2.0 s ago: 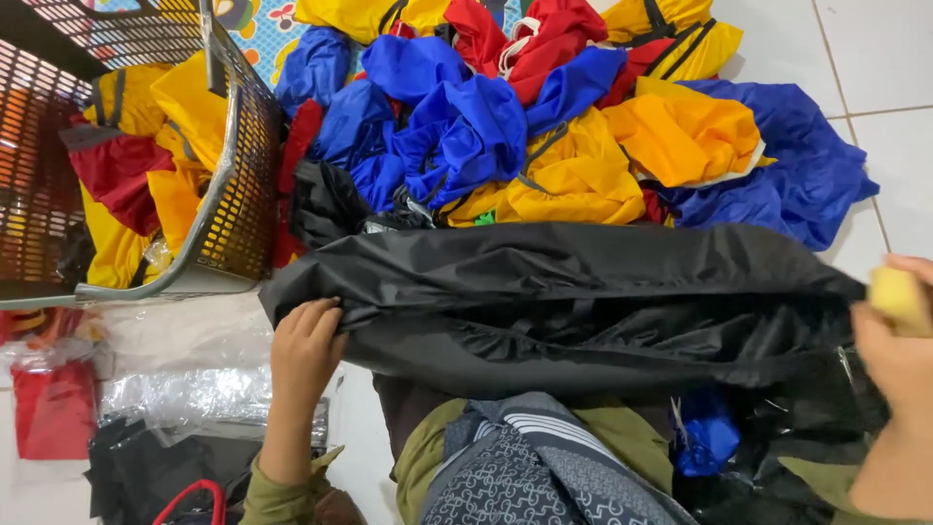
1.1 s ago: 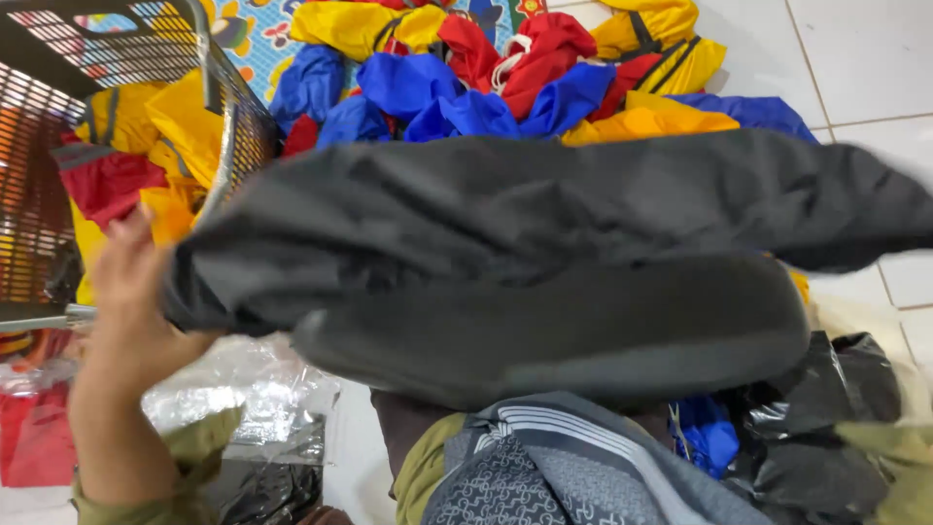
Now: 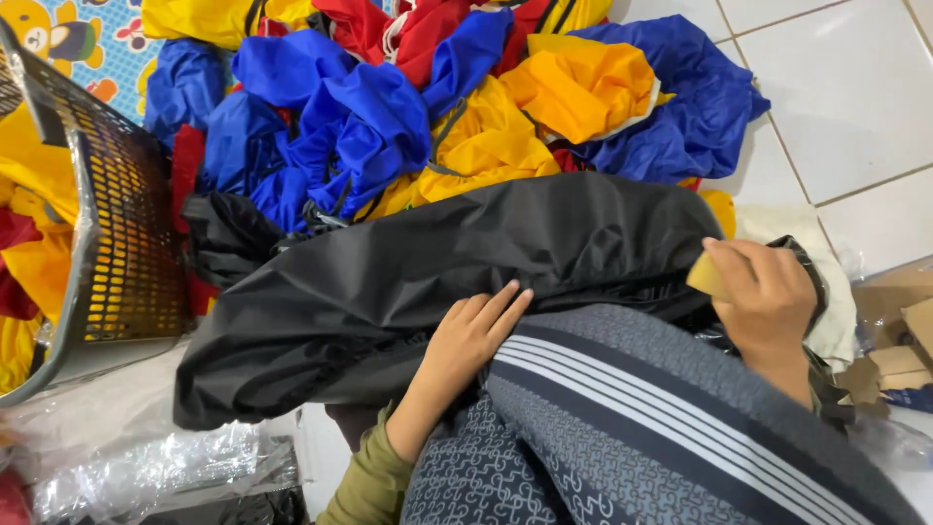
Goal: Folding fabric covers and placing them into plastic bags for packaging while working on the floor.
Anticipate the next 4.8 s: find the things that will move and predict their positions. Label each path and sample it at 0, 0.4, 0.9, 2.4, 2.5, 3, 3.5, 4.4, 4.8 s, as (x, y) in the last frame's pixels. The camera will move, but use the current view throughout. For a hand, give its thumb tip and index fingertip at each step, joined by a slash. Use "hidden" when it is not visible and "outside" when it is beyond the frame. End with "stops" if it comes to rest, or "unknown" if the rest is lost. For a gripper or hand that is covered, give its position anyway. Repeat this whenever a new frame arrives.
black fabric seat cover: (459, 270) (475, 284) (462, 300) (475, 284) (462, 294) (473, 310) (455, 301) (444, 281) (442, 291)
yellow sponge: (707, 276) (729, 292) (739, 292) (489, 332) (486, 264) (428, 273) (438, 207) (340, 325) (327, 373)
left hand: (487, 310)/(527, 293) (537, 351)/(545, 323) (578, 318)/(635, 314) (520, 340)/(524, 320) (521, 359)/(545, 322) (527, 365)/(543, 324) (395, 352)/(367, 330) (393, 352)/(291, 385) (341, 376)/(252, 397)
right hand: (745, 256)/(709, 242) (742, 302)/(730, 264) (710, 296)/(728, 275) (493, 338)/(490, 316) (490, 274)/(493, 270) (430, 287)/(430, 276) (427, 225)/(455, 214) (337, 338)/(361, 320) (322, 379)/(340, 347)

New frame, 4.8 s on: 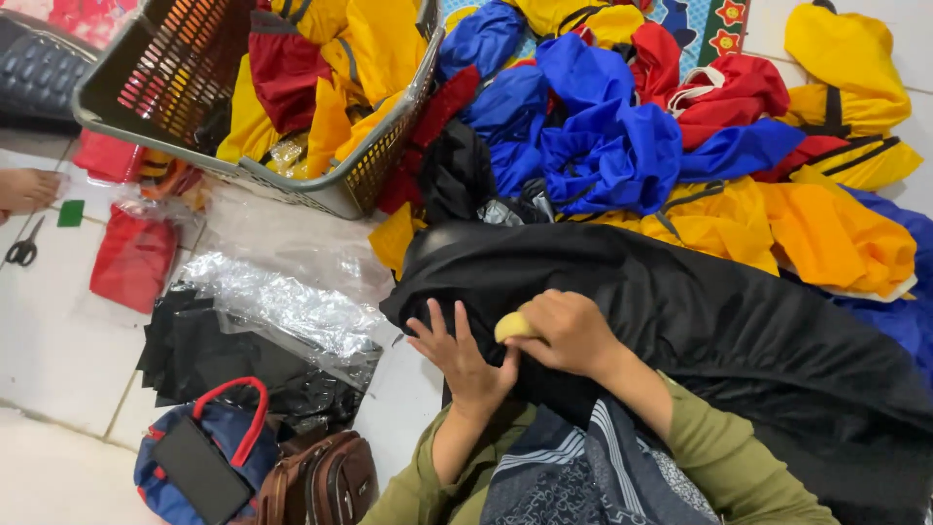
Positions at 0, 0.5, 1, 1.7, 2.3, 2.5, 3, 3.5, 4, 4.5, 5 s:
black fabric seat cover: (671, 328) (670, 307) (661, 303) (661, 299) outside (872, 298) (750, 339) (696, 322) (717, 315) (674, 335) (679, 329)
yellow sponge: (513, 327) (461, 305) (454, 263) (549, 288) outside outside outside (869, 457) outside outside outside
left hand: (515, 336)/(460, 305) (451, 320)/(393, 332) (405, 320)/(397, 302) (565, 357)/(522, 364) (526, 218)/(470, 202) (519, 288)/(546, 251) (432, 284)/(407, 258) (416, 268)/(397, 245) (422, 260)/(423, 244) (367, 278)/(377, 247) (689, 426)/(724, 402)
right hand: (510, 328)/(534, 314) (460, 306)/(489, 299) (458, 275)/(471, 268) (514, 296)/(513, 275) outside outside outside (826, 462)/(855, 438) (928, 460)/outside (876, 521)/(917, 493) (881, 446)/(921, 456)

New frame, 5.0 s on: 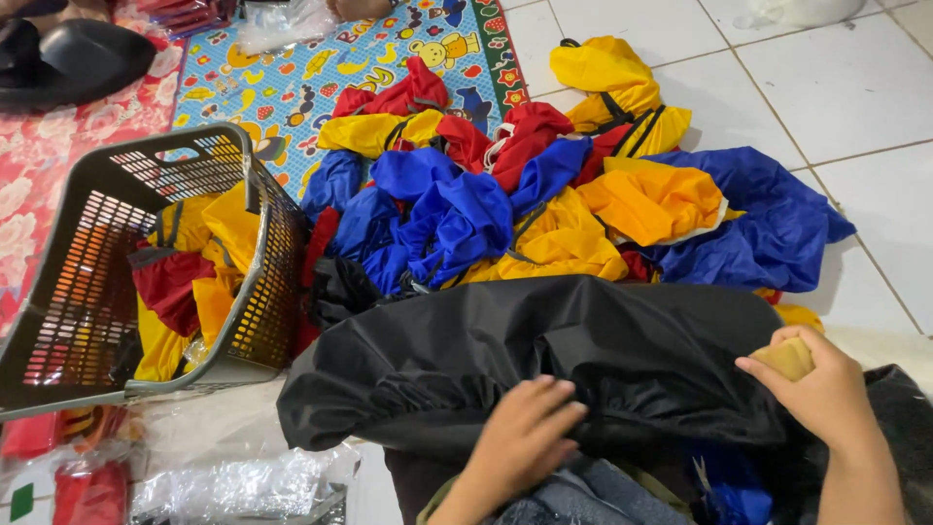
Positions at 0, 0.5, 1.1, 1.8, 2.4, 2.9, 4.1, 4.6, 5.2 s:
black fabric seat cover: (532, 350) (533, 350) (532, 356) (539, 351) (549, 349) (551, 366) (524, 360) (521, 339) (531, 353)
yellow sponge: (784, 359) (787, 380) (680, 378) (713, 322) (581, 372) (562, 324) (460, 295) (446, 299) (357, 399)
left hand: (562, 433)/(566, 400) (654, 407)/(661, 401) (649, 442)/(667, 424) (625, 424)/(629, 422) (558, 428)/(565, 421) (568, 434)/(570, 424) (469, 441)/(462, 416) (423, 405)/(386, 382) (425, 408)/(339, 408)
right hand: (740, 365)/(775, 357) (770, 389)/(782, 366) (696, 394)/(683, 363) (695, 334)/(719, 319) (587, 387)/(599, 369) (564, 346)/(579, 334) (456, 304)/(483, 301) (442, 316)/(466, 311) (357, 403)/(374, 384)

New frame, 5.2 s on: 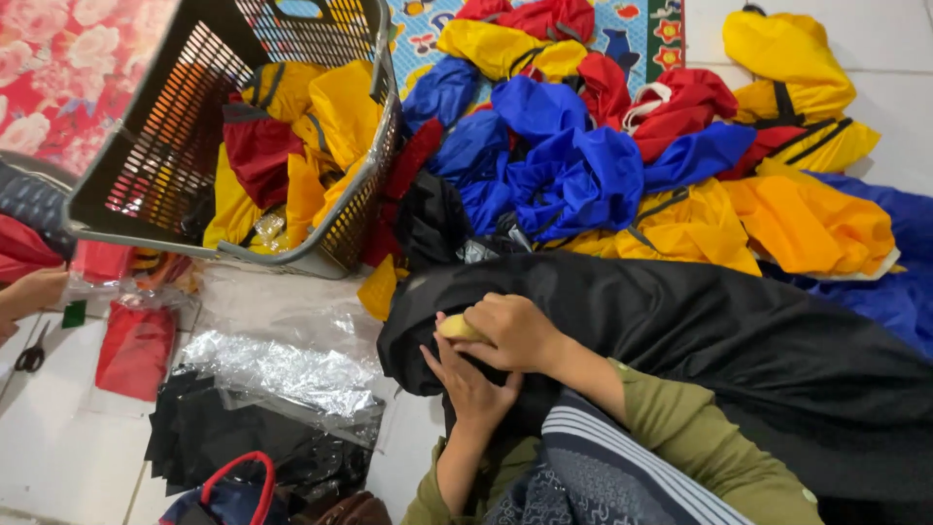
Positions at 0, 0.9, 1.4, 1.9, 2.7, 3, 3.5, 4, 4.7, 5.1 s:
black fabric seat cover: (671, 343) (665, 340) (651, 339) (705, 343) (701, 347) (688, 336) (682, 339) (644, 338) (684, 359) (629, 338)
yellow sponge: (461, 328) (511, 455) (485, 440) (518, 453) (536, 403) (542, 236) (507, 231) (888, 341) outside (682, 381)
left hand: (519, 358)/(442, 332) (413, 380)/(387, 342) (408, 381)/(396, 369) (502, 351)/(519, 344) (578, 398)/(576, 363) (594, 412)/(578, 364) (587, 409)/(570, 362) (587, 407)/(569, 361) (750, 470)/(776, 425) (711, 478)/(700, 474)
right hand: (460, 333)/(481, 319) (510, 455)/(523, 439) (499, 441)/(501, 425) (531, 455)/(531, 434) (553, 398)/(559, 381) (529, 264)/(550, 255) (500, 255)/(523, 246) (865, 333)/(900, 370) (901, 419)/(931, 460) (666, 382)/(685, 386)

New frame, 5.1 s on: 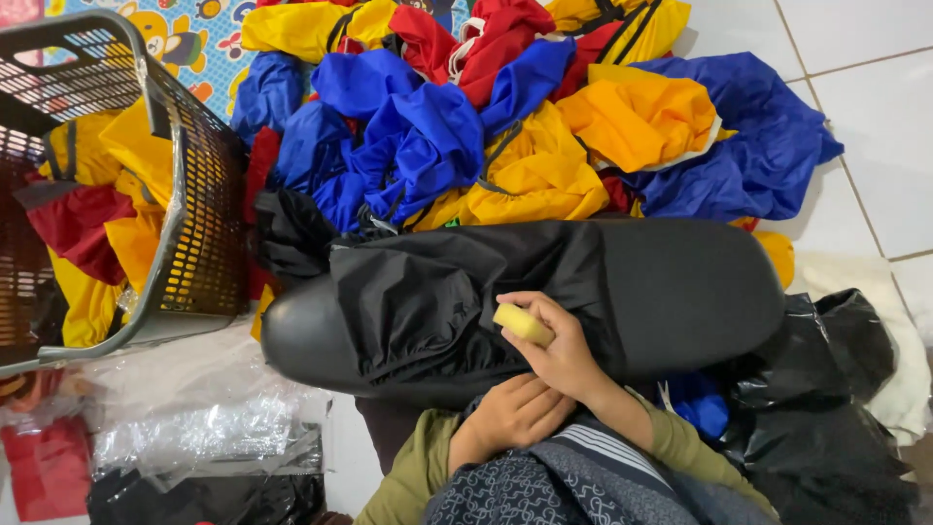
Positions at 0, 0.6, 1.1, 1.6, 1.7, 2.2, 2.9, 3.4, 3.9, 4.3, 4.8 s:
black fabric seat cover: (469, 299) (475, 294) (479, 294) (473, 299) (458, 301) (435, 306) (427, 302) (424, 296) (428, 298) (457, 333) (422, 307)
yellow sponge: (522, 324) (547, 306) (657, 264) (588, 355) (531, 361) (469, 365) (499, 192) (471, 265) (495, 224) (605, 387) (425, 373)
left hand: (574, 401)/(567, 400) (533, 341)/(511, 294) (530, 340)/(520, 307) (562, 406)/(521, 329) (546, 385)/(523, 337) (488, 413)/(459, 409) (481, 366)/(454, 335) (503, 355)/(454, 318) (461, 348)/(461, 327) (415, 383)/(428, 393) (333, 336)/(383, 327)
right hand: (509, 330)/(525, 328) (545, 321)/(562, 299) (629, 271)/(650, 266) (585, 348)/(579, 309) (530, 355)/(517, 310) (468, 378)/(454, 346) (484, 195)/(492, 190) (483, 273)/(487, 260) (485, 250)/(507, 231) (574, 382)/(587, 372) (414, 380)/(440, 364)

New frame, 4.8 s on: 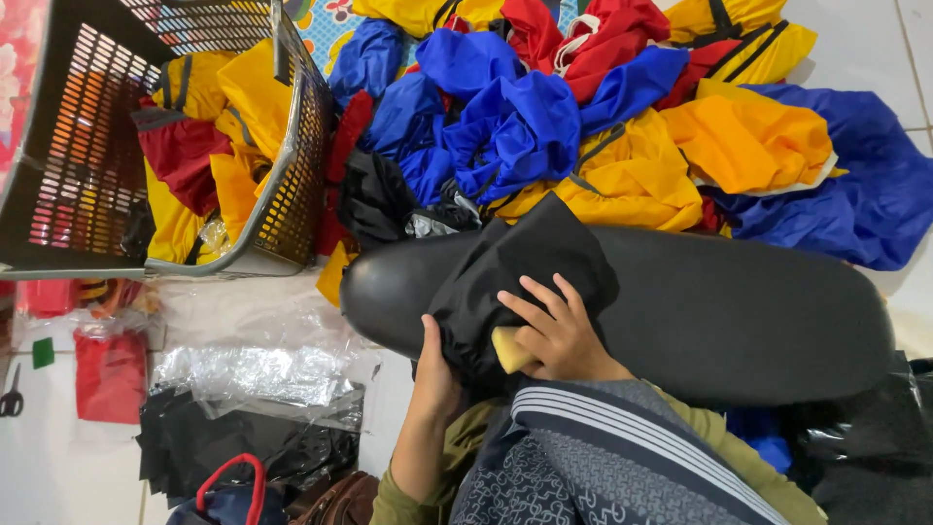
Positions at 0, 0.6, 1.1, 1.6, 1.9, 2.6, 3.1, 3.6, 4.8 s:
black fabric seat cover: (518, 284) (480, 291) (547, 300) (552, 275) (538, 301) (565, 275) (579, 350) (612, 333) (598, 314)
yellow sponge: (510, 349) (498, 366) (501, 398) (502, 337) (574, 245) (591, 318) (641, 387) (678, 377) (626, 292)
left hand: (434, 295)/(467, 298) (420, 323)/(373, 303) (454, 296)/(451, 271) (496, 324)/(482, 294) (498, 321)/(480, 302) (572, 361)/(573, 357) (543, 407)/(555, 348) (577, 366)/(574, 335) (624, 355)/(574, 266)
right hand: (500, 353)/(526, 343) (490, 375)/(513, 360) (500, 379)/(518, 378) (506, 338)/(521, 307) (561, 266)/(587, 254) (580, 324)/(553, 300) (602, 376)/(617, 376) (647, 377)/(649, 380) (629, 291)/(636, 273)

